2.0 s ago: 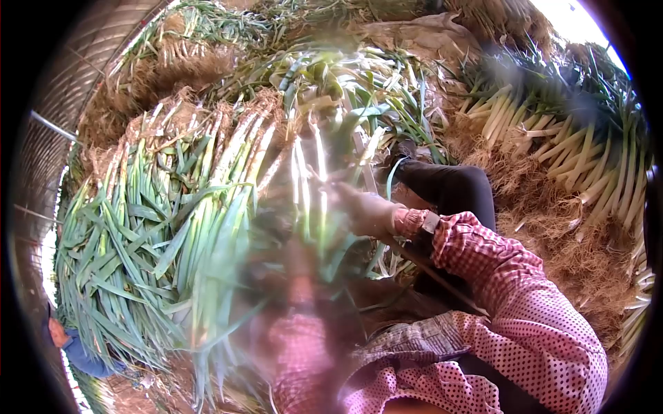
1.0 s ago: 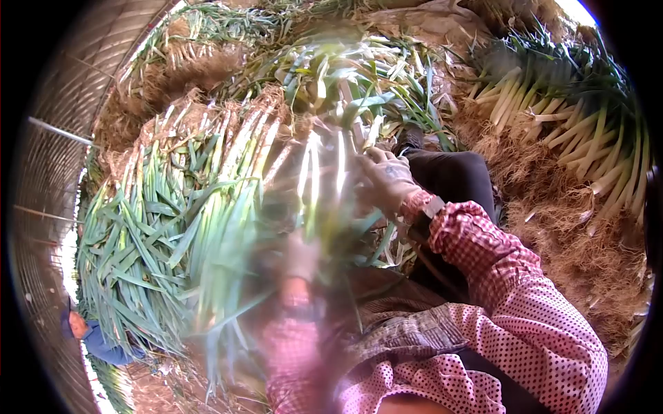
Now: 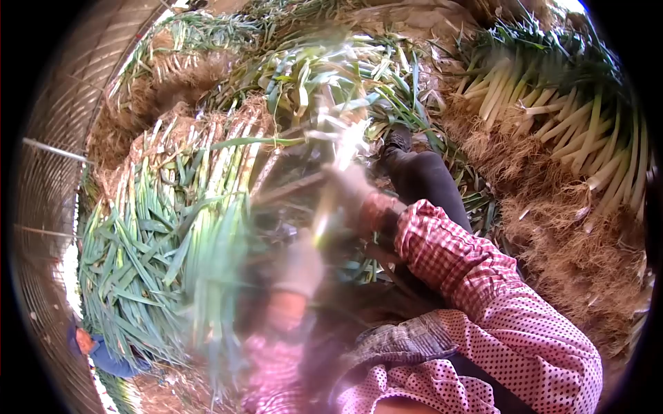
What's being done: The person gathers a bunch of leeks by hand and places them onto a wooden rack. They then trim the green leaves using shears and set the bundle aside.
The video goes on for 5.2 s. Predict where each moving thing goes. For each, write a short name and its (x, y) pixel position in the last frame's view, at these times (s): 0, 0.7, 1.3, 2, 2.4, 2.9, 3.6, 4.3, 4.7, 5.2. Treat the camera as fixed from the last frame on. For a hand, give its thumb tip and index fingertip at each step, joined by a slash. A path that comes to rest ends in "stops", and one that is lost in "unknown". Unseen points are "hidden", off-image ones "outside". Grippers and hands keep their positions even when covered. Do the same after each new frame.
hand tool with thin metal tip and hose: (334, 176) (336, 122) (333, 202) (301, 211) (321, 246) (306, 229) (254, 217) (292, 187) (307, 212) (306, 238)
small bunch of white-stemmed leeks: (323, 212) (236, 409) hidden hidden hidden hidden hidden hidden hidden hidden
single long leek: hidden hidden hidden (228, 197) (278, 211) (270, 207) (276, 206) (276, 206) (276, 206) hidden
bunch of leeks with green leaves: hidden hidden hidden hidden hidden hidden (219, 192) (268, 201) (263, 204) (272, 218)
left hand: (315, 251)/(303, 242) outside (216, 394)/(206, 392) (233, 230)/(216, 211) (297, 236)/(277, 233) (280, 242)/(279, 241) (216, 207)/(205, 201) (278, 230)/(275, 223) (277, 229)/(252, 220) (267, 235)/(272, 230)
right hand: (321, 169)/(323, 173) (323, 125)/(328, 126) (340, 236)/(334, 175) (329, 242)/(310, 195) (345, 268)/(325, 223) (319, 247)/(307, 205) (269, 236)/(259, 201) (293, 207)/(293, 172) (323, 238)/(314, 189) (325, 266)/(312, 221)

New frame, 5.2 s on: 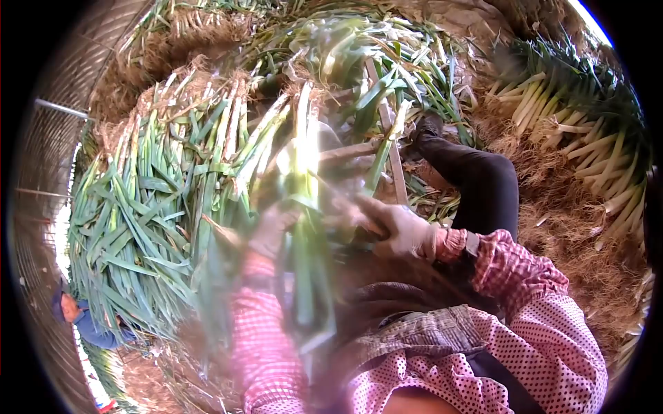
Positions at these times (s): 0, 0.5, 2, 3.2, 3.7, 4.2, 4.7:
hand tool with thin metal tip and hose: (352, 213) (334, 148) (349, 235) (292, 124) (319, 189) (326, 179) (299, 200)
bunch of leeks with green leaves: (306, 186) (299, 171) (306, 182) (306, 182) (306, 182) (306, 182) (310, 202)
left hand: (300, 205)/(303, 200) (284, 197)/(288, 193) (290, 216)/(280, 212) (261, 153)/(250, 152) (278, 181)/(265, 175) (280, 206)/(264, 200) (323, 251)/(305, 239)
right hand: (373, 246)/(358, 195) (346, 174)/(341, 139) (366, 272)/(353, 215) (305, 147)/(305, 125) (336, 213)/(328, 168) (331, 208)/(325, 166) (327, 225)/(301, 195)

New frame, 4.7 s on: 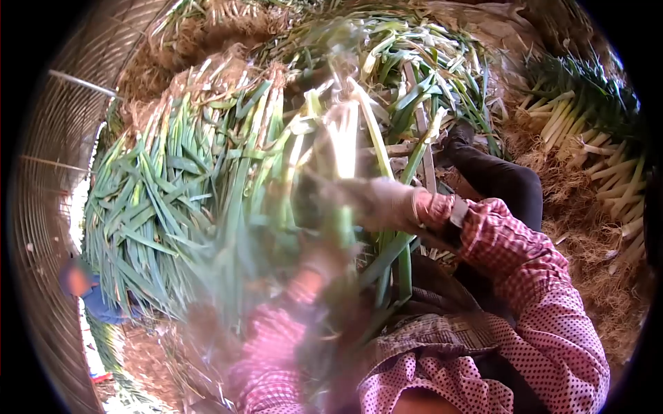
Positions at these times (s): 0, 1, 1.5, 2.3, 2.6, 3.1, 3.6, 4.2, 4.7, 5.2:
hand tool with thin metal tip and hose: (334, 193) (343, 232) (342, 194) (316, 157) (324, 125) (314, 208) (322, 216) (325, 187) (330, 180) (320, 185)
single slender leek: hidden hidden hidden hidden hidden hidden (271, 182) (280, 182) (287, 183) (283, 203)
left hand: (351, 246)/(333, 232) (308, 225)/(293, 224) (323, 254)/(310, 250) (285, 158)/(275, 159) (266, 178)/(264, 180) (241, 192)/(227, 187) (269, 186)/(263, 186) (295, 108)/(297, 123) (294, 193)/(279, 193) (283, 228)/(278, 222)
right hand: (359, 220)/(335, 188) (365, 259)/(345, 215) (361, 215)/(342, 172) (330, 162)/(324, 147) (321, 140)/(321, 124) (338, 223)/(318, 205) (348, 235)/(320, 203) (353, 215)/(335, 188) (350, 203)/(328, 181) (345, 206)/(323, 182)

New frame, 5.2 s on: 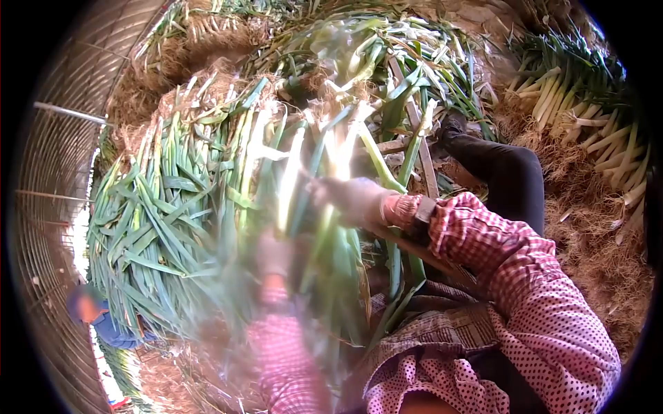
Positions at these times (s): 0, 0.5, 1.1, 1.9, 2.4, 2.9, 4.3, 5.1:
hand tool with thin metal tip and hose: (319, 189) (333, 171) (360, 141) (361, 175) (365, 146) (371, 148) (415, 225) (369, 138)
bunch of leeks with green leaves: (336, 199) (336, 199) (338, 180) (317, 188) (320, 186) (384, 177) (383, 188) (383, 188)
single slender leek: (284, 212) (290, 197) hidden hidden hidden hidden hidden hidden
left hand: (286, 237)/(281, 231) (296, 213)/(291, 208) (347, 193)/(326, 189) (298, 185)/(290, 186) (325, 192)/(312, 194) (357, 166)/(347, 171) (328, 203)/(329, 210) (338, 218)/(336, 217)
right hand: (346, 208)/(322, 186) (358, 192)/(339, 158) (369, 171)/(363, 145) (372, 194)/(355, 166) (375, 166)/(367, 136) (398, 174)/(382, 137) (444, 264)/(416, 208) (380, 165)/(367, 129)

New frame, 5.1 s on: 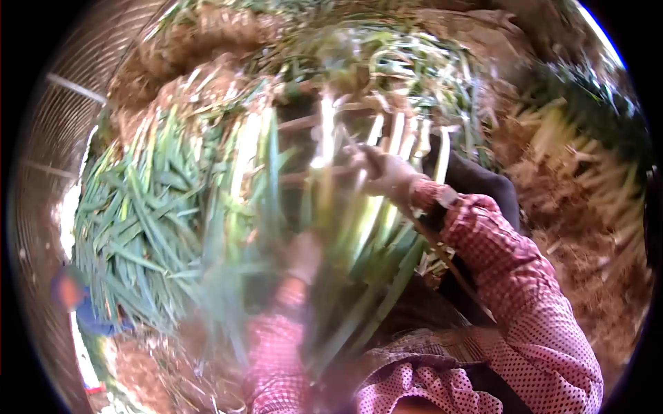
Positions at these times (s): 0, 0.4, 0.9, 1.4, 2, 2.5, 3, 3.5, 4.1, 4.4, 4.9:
hand tool with thin metal tip and hose: (363, 157) (331, 182) (313, 168) (327, 221) (272, 197) (276, 165) (289, 239) (260, 177) (301, 179) (319, 213) (292, 160)
handful of rooted leeks: (240, 186) (243, 173) (245, 184) (276, 216) (264, 214) (266, 207) (261, 219) (257, 213) (286, 215) (254, 229) (258, 196)
left hand: (323, 233)/(321, 232) (246, 176)/(234, 177) (241, 167)/(222, 172) (286, 243)/(275, 229) (272, 254)/(263, 237) (278, 254)/(263, 239) (269, 258)/(265, 245) (272, 268)/(265, 254) (305, 272)/(293, 257) (260, 269)/(248, 254) (282, 195)/(276, 190)
right hand: (371, 187)/(362, 147) (361, 214)/(335, 171) (330, 198)/(316, 152) (359, 259)/(335, 208) (289, 220)/(275, 199) (269, 183)/(269, 165) (325, 262)/(291, 222) (267, 206)/(261, 170) (305, 200)/(301, 161) (340, 246)/(320, 200) (292, 179)/(293, 155)

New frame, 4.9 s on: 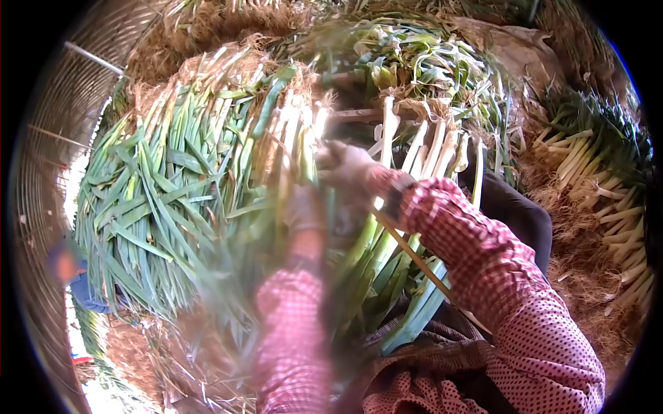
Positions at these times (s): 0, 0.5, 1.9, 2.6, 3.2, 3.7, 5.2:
hand tool with thin metal tip and hose: (327, 157) (384, 181) (365, 162) (414, 206) (390, 213) (408, 205) (417, 201)
handful of rooted leeks: (284, 191) (304, 203) (317, 196) (323, 189) (367, 186) (368, 175) (356, 185)
left hand: (311, 193)/(305, 187) (324, 245)/(313, 241) (344, 217)/(330, 212) (340, 214)/(321, 204) (338, 191)/(329, 194) (340, 174)/(317, 169) (329, 197)/(319, 200)
right hand: (326, 179)/(328, 151) (395, 222)/(387, 173) (363, 185)/(367, 159) (425, 252)/(408, 191) (416, 232)/(399, 200) (433, 232)/(418, 186) (431, 233)/(419, 185)

